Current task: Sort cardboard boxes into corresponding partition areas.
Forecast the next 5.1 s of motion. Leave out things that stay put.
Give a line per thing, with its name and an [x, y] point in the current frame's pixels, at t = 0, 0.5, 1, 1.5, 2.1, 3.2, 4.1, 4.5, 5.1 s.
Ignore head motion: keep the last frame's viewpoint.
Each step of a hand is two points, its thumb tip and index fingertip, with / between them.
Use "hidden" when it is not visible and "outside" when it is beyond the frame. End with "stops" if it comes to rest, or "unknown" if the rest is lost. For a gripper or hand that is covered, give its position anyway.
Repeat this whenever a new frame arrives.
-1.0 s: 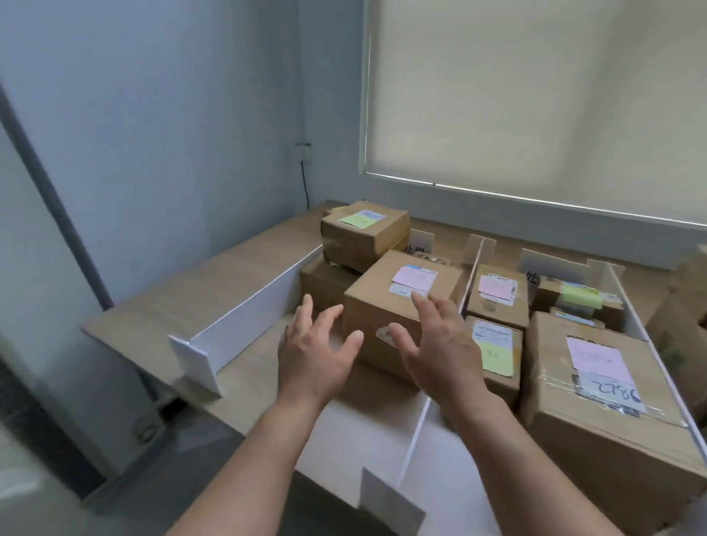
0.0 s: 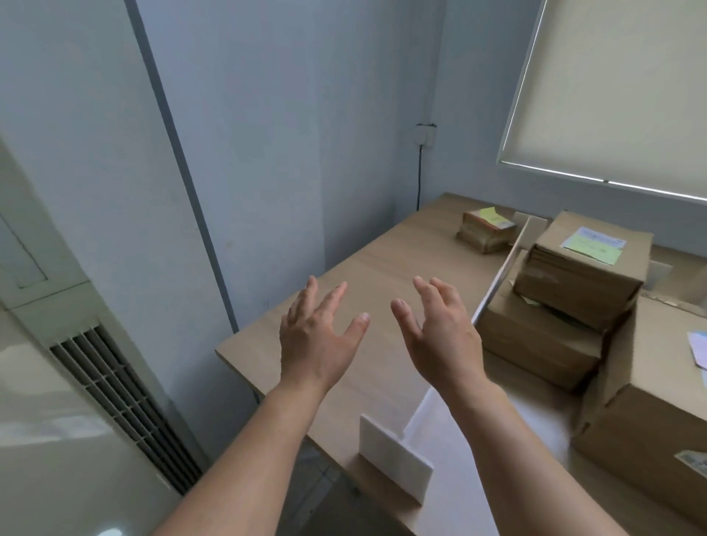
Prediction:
small cardboard box with red tape and yellow note: [487, 230] [487, 230] [487, 230] [487, 230] [487, 230] [441, 246] [383, 280] [380, 294] [372, 294]
left hand: [365, 308]/[343, 274] [356, 244]/[345, 221] [344, 208]/[338, 181] [399, 212]/[393, 184] [445, 218]/[444, 195] [423, 239]/[424, 220] [367, 241]/[367, 248] [365, 250]/[361, 268] [346, 283]/[358, 263]
right hand: [394, 298]/[415, 271] [373, 236]/[393, 222] [358, 203]/[382, 197] [416, 204]/[446, 195] [463, 216]/[486, 211] [437, 243]/[457, 240] [403, 266]/[407, 286] [397, 264]/[393, 288] [364, 289]/[389, 273]

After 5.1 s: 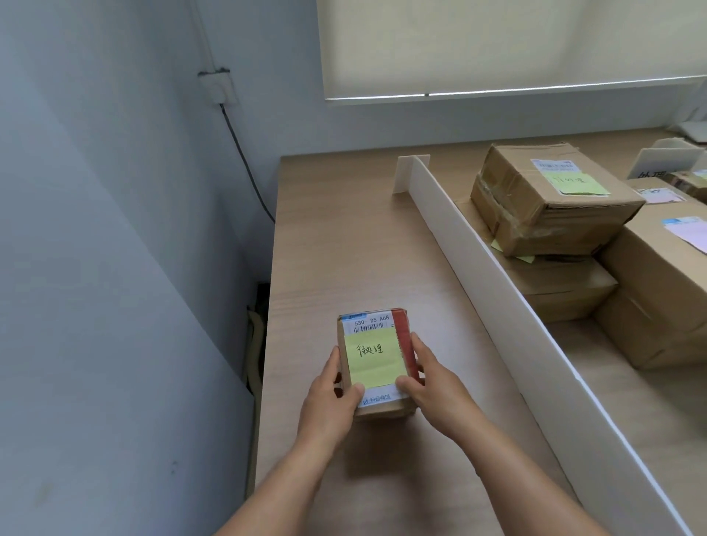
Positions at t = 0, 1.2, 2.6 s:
small cardboard box with red tape and yellow note: [377, 360] outside [605, 347]
left hand: [359, 384]/[342, 339] [661, 408]/[669, 337] [606, 366]/[581, 336]
right hand: [398, 376]/[403, 327] outside [653, 359]/[633, 345]

